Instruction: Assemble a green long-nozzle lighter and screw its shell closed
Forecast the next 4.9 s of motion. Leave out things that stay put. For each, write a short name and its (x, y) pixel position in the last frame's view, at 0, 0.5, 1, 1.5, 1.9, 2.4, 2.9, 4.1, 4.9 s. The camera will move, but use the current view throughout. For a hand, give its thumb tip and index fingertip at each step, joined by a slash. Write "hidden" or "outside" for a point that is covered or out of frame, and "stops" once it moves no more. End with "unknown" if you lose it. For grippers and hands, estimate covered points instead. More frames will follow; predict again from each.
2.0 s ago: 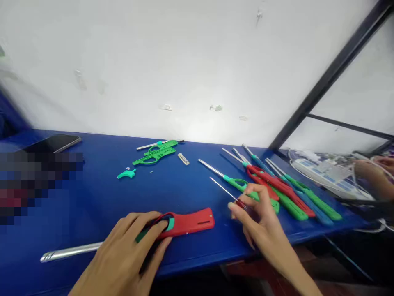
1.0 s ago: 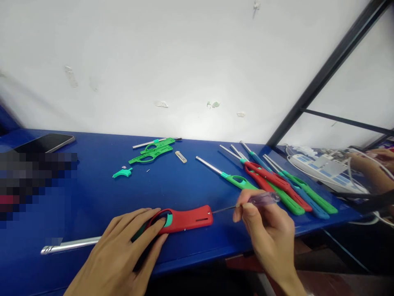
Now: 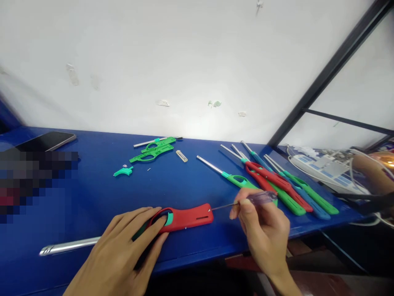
small purple-handled screwdriver: (247, 201) (248, 201) (242, 201) (246, 202) (249, 203) (245, 202) (227, 187) stops
left hand: (161, 238)/(172, 216) (160, 238)/(171, 217) (162, 236)/(170, 215) (157, 239)/(172, 217) (157, 242)/(171, 218) (155, 242)/(170, 222) (153, 242)/(170, 223) (159, 239)/(169, 218) (158, 243)/(170, 223)
right hand: (240, 198)/(236, 209) (241, 199)/(236, 206) (235, 199)/(231, 216) (237, 201)/(233, 216) (238, 201)/(233, 212) (237, 201)/(233, 215) (222, 188)/(224, 168) (223, 183)/(216, 174) (226, 177)/(220, 166)

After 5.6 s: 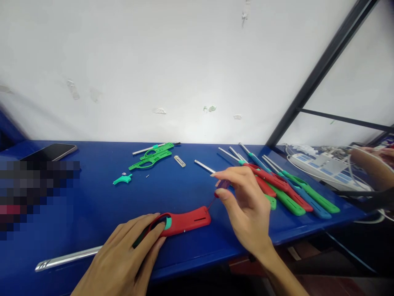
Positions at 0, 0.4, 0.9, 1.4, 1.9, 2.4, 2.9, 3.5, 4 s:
small purple-handled screwdriver: (218, 190) (215, 193) (214, 197) (214, 201) (213, 199) (215, 195) (213, 200) (220, 200) (207, 176)
left hand: (157, 248)/(171, 226) (156, 247)/(168, 224) (155, 248)/(169, 227) (159, 244)/(170, 223) (155, 245)/(169, 228) (157, 245)/(170, 227) (157, 243)/(171, 225) (157, 241)/(170, 223) (153, 239)/(170, 226)
right hand: (217, 186)/(213, 180) (218, 184)/(207, 169) (219, 187)/(205, 182) (211, 191)/(207, 191) (211, 193)/(206, 196) (214, 192)/(212, 184) (216, 198)/(208, 196) (222, 197)/(216, 191) (211, 205)/(207, 193)

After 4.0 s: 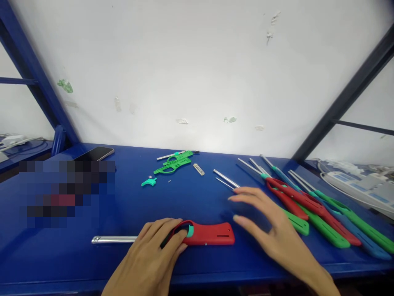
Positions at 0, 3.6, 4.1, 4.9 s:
red long-nozzle lighter: (195, 234) (280, 208) stops
green lighter base shell half: (173, 166) (181, 192) (183, 203) (186, 225)
green lighter cover shell half: (179, 157) (179, 157) (176, 157) (195, 189)
right hand: (233, 216)/(228, 203) (198, 196)/(194, 195) (186, 165)/(182, 160) (201, 191)/(200, 189)

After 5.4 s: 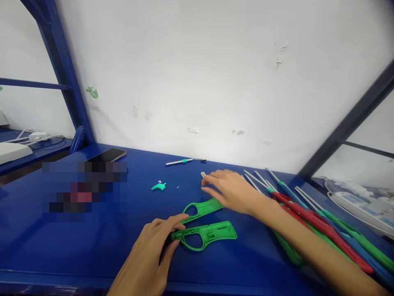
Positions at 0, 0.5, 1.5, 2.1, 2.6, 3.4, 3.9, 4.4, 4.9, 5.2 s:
green lighter base shell half: (205, 235) (206, 235) (203, 238) (203, 238) (199, 243) (195, 248) (203, 245) (205, 244) (204, 250) (204, 250)
metal nozzle with teal collar and wires: (184, 161) (184, 161) hidden (175, 233) (166, 241) (160, 240) (159, 238) (165, 236) (164, 238) (164, 239)
left hand: (172, 238)/(185, 217) (173, 238)/(187, 225) (176, 237)/(184, 220) (168, 242)/(177, 225) (166, 243)/(171, 235) (168, 245)/(174, 243) (157, 241)/(178, 238) (174, 246)/(182, 225) (178, 244)/(185, 240) (177, 245)/(185, 241)
right hand: (204, 190)/(204, 189) (184, 170)/(183, 162) (196, 219)/(181, 218) (206, 225)/(192, 226) (206, 233)/(183, 235) (202, 240)/(182, 233) (217, 232)/(205, 223) (212, 240)/(205, 238) (212, 242)/(206, 241) (214, 242)/(209, 243)

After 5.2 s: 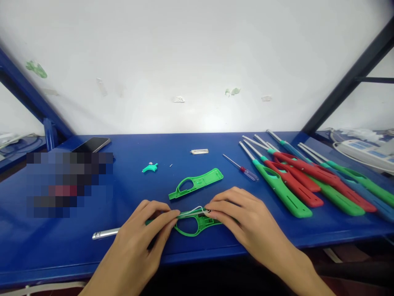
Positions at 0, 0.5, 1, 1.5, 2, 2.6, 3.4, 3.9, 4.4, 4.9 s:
right hand: (210, 212)/(205, 213) (207, 219)/(207, 220) (208, 219)/(209, 220) (211, 218)/(207, 221) (214, 218)/(211, 219) (213, 216)/(210, 214) (212, 219)/(211, 219) (211, 217)/(214, 218) (213, 219)/(213, 221) (213, 220)/(211, 220)

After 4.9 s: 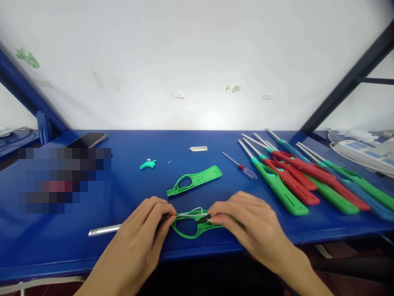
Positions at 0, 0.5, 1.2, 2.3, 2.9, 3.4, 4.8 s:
left hand: (173, 218)/(175, 218) (173, 218)/(177, 216) (173, 217)/(181, 211) (164, 219)/(184, 217) (160, 221)/(184, 219) (161, 222)/(186, 220) (153, 227)/(187, 221)

